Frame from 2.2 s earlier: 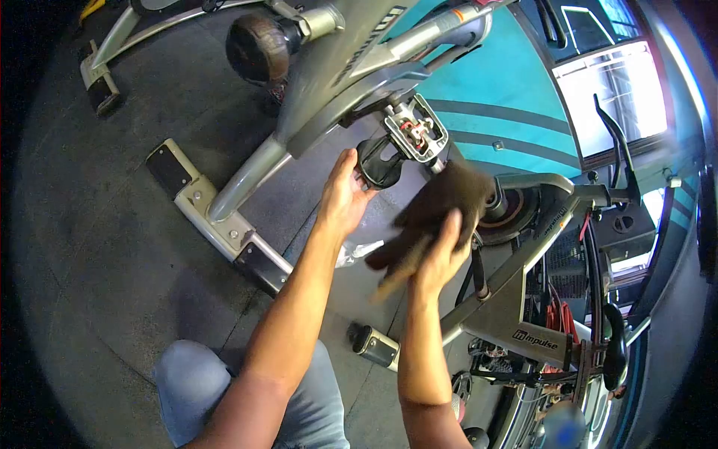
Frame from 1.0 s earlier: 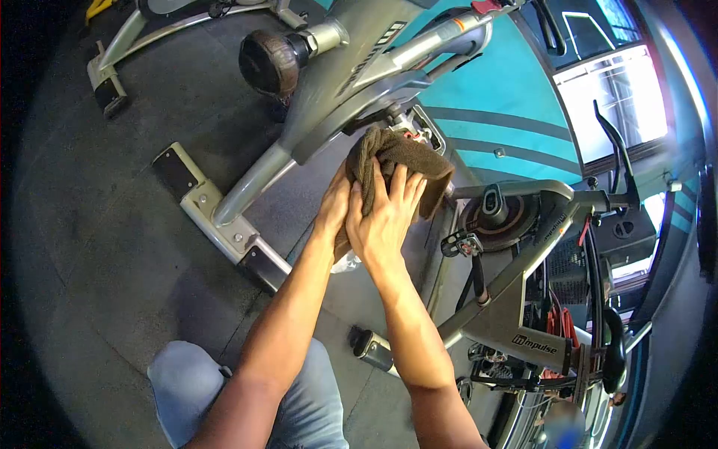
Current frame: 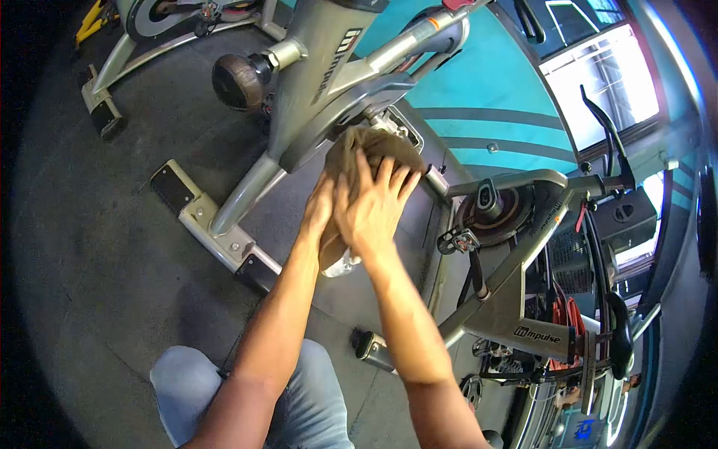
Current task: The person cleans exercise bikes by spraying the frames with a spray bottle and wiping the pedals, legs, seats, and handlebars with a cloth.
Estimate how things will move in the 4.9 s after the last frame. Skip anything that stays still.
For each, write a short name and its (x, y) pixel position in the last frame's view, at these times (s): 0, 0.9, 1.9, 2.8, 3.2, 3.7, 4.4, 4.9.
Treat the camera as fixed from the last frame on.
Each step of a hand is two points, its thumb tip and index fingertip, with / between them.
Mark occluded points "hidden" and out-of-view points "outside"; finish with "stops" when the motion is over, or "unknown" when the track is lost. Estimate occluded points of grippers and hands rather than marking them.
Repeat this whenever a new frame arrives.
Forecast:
brown cloth: (368, 159) (369, 180) (367, 183) (424, 172) (412, 175) (423, 201) (432, 141) (305, 202)
metal bike pedal with black toe cage: (396, 132) (389, 138) (388, 135) (378, 143) (395, 130) (415, 127) (420, 102) (412, 148)
left hand: (328, 174)/(342, 165) (331, 173)/(343, 170) (330, 164)/(347, 160) (368, 158)/(378, 153) (372, 162)/(389, 120) (389, 126)/(413, 104) (406, 106)/(419, 112) (492, 136)/(436, 127)
right hand: (345, 179)/(364, 151) (351, 198)/(367, 164) (370, 187)/(379, 166) (413, 181)/(432, 155) (381, 205)/(401, 177) (447, 204)/(437, 189) (396, 176)/(417, 146) (329, 188)/(321, 184)

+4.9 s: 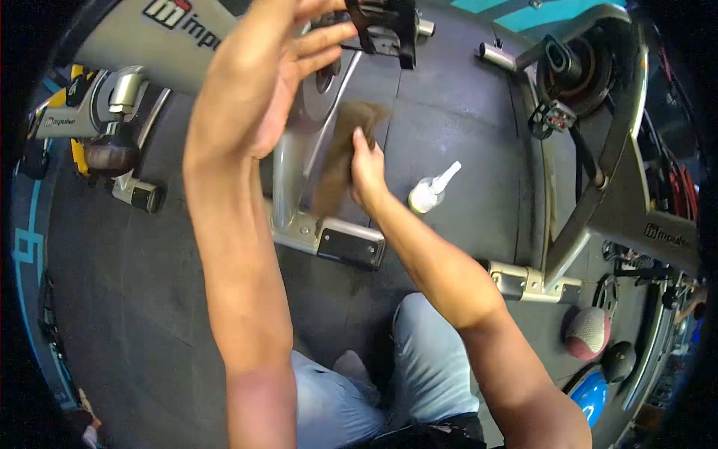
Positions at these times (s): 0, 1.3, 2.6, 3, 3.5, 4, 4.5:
brown cloth: (342, 155) (371, 224) (309, 130) (394, 265) (517, 263) stops
clear spray bottle with white trigger: (429, 192) (429, 192) (429, 192) (429, 192) (429, 192) (426, 192) (449, 255)
metal bike pedal with black toe cage: (384, 27) (365, 17) (379, 24) (347, 29) (369, 40) (369, 40) hidden
left hand: outside outside/(303, 10) outside/(306, 0) (238, 20)/(305, 49) (415, 202)/(363, 209) (448, 202)/(436, 173) (475, 236)/(473, 218)
right hand: (357, 127)/(351, 127) (362, 234)/(375, 220) (329, 104)/(313, 124) (433, 247)/(400, 237) (518, 268)/(524, 263) (514, 265)/(521, 265) (509, 266)/(516, 263)

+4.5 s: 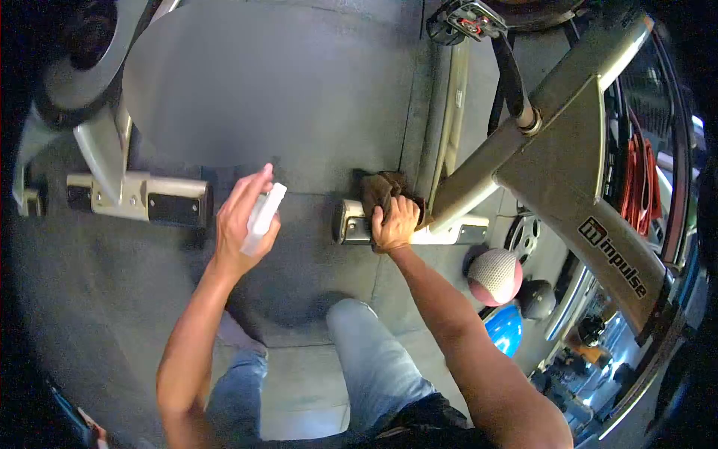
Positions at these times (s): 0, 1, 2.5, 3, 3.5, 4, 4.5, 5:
brown cloth: (387, 196) (462, 281) hidden (511, 321) (377, 232) (373, 232) (338, 220) (360, 227)
clear spray bottle with white trigger: (258, 222) (354, 286) hidden outside (385, 349) (368, 330) (350, 324) (337, 307)
left hand: (278, 205)/(273, 180) (366, 281)/(359, 270) unknown
right hand: (377, 208)/(389, 203) (482, 291)/(475, 275) unknown

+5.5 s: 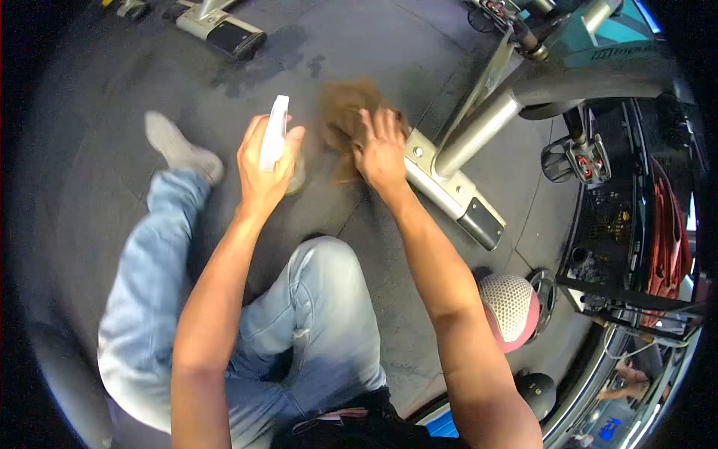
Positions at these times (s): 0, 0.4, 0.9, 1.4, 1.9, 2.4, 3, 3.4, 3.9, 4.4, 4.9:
brown cloth: (355, 118) (378, 117) (383, 122) (380, 122) (495, 262) (412, 146) (441, 212) (457, 301) (407, 352) (458, 396) (533, 240)
clear spray bottle with white trigger: (280, 152) (288, 201) (283, 203) (284, 205) (277, 205) (283, 205) (279, 202) (291, 220) stops
pink and white medicine ball: (506, 312) (506, 312) (506, 312) (506, 312) (506, 312) (506, 312) (506, 312) (506, 312) (511, 322) (486, 373) (486, 373)
left hand: (299, 131)/(287, 119) (307, 193)/(292, 179) (298, 193)/(285, 184) (288, 191)/(282, 179) (291, 192)/(282, 184) (300, 196)/(284, 184) (302, 205)/(284, 182) (365, 320)/(351, 270) (393, 363)/(396, 320) (461, 410)/(433, 402) (255, 205)/(235, 172)
right hand: (353, 145)/(366, 110) (346, 125)/(382, 98) (365, 142)/(392, 113) (374, 128)/(391, 118) (532, 261)/(516, 254) (405, 111)/(414, 126) (473, 203)/(468, 202) (487, 310)/(476, 280) (491, 323)/(518, 319) (468, 405)/(494, 366) (524, 247)/(527, 231)

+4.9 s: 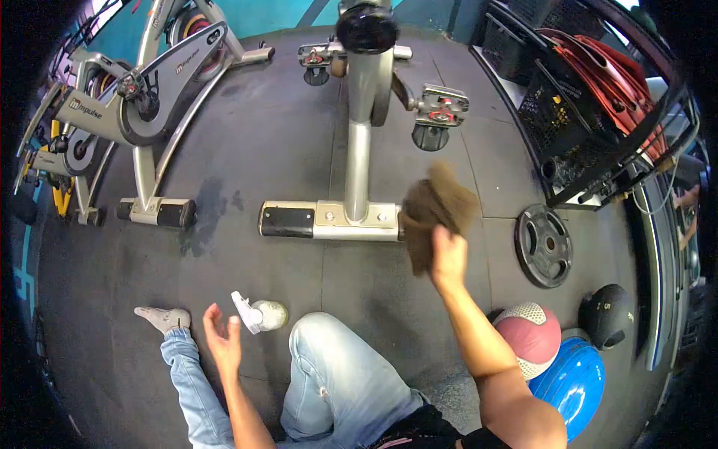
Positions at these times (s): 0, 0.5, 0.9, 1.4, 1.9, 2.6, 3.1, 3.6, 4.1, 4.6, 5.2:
brown cloth: (438, 213) (356, 196) (457, 223) (484, 223) (451, 219) (416, 219) (415, 218) (425, 213) (405, 217) (434, 203) (398, 215)
clear spray bottle with white trigger: (261, 314) (256, 308) (258, 305) (400, 273) (353, 258) (226, 379) (230, 380) (230, 380) (231, 389) (223, 389) (222, 386)
left hand: (233, 318)/(215, 305) (273, 312)/(246, 291) (261, 294)/(251, 286) (419, 256)/(406, 259) (369, 248)/(362, 246) (203, 385)/(199, 372) (205, 378)/(201, 368) (203, 380)/(202, 370) (199, 388)/(199, 379) stops
right hand: (427, 227)/(433, 210) (352, 207)/(365, 176) (463, 217)/(469, 211) (510, 219)/(498, 210) (443, 222)/(454, 213) (393, 229)/(398, 206) (416, 224)/(421, 205) (409, 213)/(422, 206) (375, 213)/(387, 198) (430, 192)/(440, 201) (373, 198)/(379, 198)

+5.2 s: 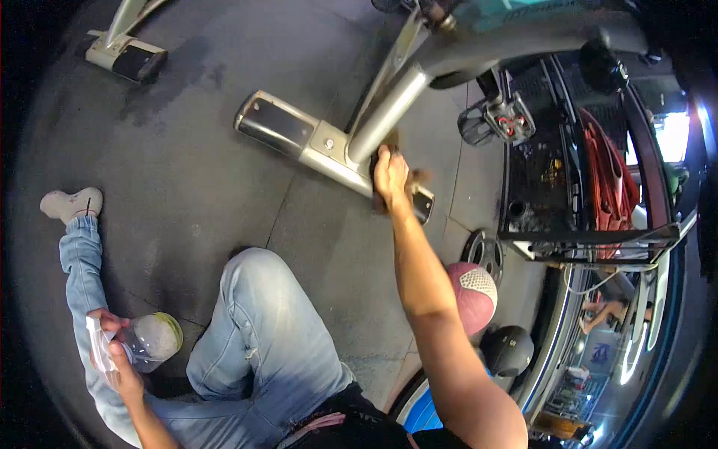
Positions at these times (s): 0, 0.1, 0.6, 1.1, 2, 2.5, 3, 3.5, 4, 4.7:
brown cloth: (395, 180) (397, 181) (319, 106) (292, 138) (249, 101) (261, 92) (305, 155) (436, 214) (417, 217) (395, 127)
clear spray bottle with white trigger: (140, 341) (140, 347) (140, 332) (127, 334) (116, 359) (128, 344) (148, 349) (149, 338) (150, 339) (150, 348)
left hand: (109, 344)/(111, 326) (111, 349)/(113, 331) (120, 340)/(125, 329) (110, 344)/(116, 339) (133, 373)/(118, 354) (134, 362)/(131, 349) (113, 350)/(112, 332) (114, 331)/(110, 309) (115, 332)/(113, 316) (119, 339)/(122, 325)
right hand: (383, 150)/(381, 151) (373, 165)/(381, 160) (271, 103)/(284, 97) (300, 185)/(279, 155) (235, 139)/(232, 121) (237, 100)/(247, 86) (301, 199)/(296, 177) (447, 202)/(439, 199) (419, 220)/(418, 214) (356, 126)/(380, 101)

